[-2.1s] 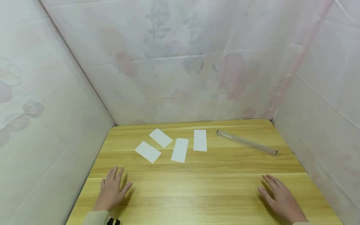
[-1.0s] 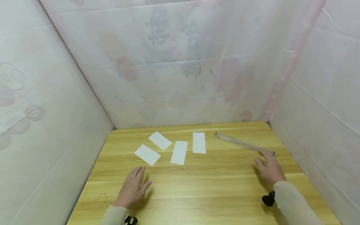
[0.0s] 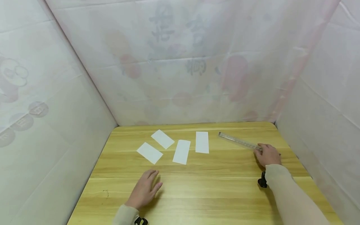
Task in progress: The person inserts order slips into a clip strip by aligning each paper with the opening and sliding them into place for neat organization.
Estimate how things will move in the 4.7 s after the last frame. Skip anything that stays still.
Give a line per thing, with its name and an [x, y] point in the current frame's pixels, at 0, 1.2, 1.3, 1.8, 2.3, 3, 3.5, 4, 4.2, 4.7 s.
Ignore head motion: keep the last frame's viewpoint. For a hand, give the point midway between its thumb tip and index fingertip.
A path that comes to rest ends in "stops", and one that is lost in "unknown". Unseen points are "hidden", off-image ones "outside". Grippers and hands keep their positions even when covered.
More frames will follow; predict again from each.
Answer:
clear clip strip: [249, 144] [252, 152] [252, 153] [251, 156] [248, 159] [233, 163] [224, 161] [219, 161] [218, 162] [215, 164]
left hand: [165, 178] [174, 182] [175, 182] [186, 180] [209, 173] [217, 171] [210, 168] [205, 170] [204, 172] [199, 175]
right hand: [263, 148] [265, 152] [265, 153] [264, 156] [261, 158] [246, 161] [237, 159] [232, 160] [231, 161] [227, 163]

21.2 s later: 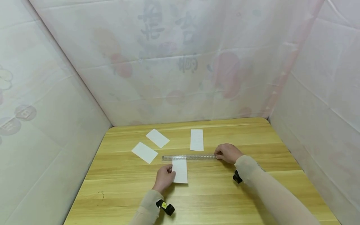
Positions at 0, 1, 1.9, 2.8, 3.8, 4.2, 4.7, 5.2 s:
white paper order slip: [179, 170] [186, 169] [191, 169] [194, 170] [194, 170] [196, 169] [198, 169] [202, 169]
left hand: [178, 169] [185, 169] [191, 172] [193, 168] [194, 170] [195, 172] [198, 171] [199, 172]

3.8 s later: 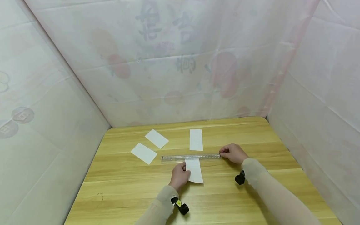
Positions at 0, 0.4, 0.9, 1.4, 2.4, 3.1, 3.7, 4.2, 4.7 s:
white paper order slip: [193, 170] [195, 169] [197, 169] [201, 169] [205, 169] stops
left hand: [193, 170] [194, 172] [198, 170] [198, 172] [203, 172] [205, 169] stops

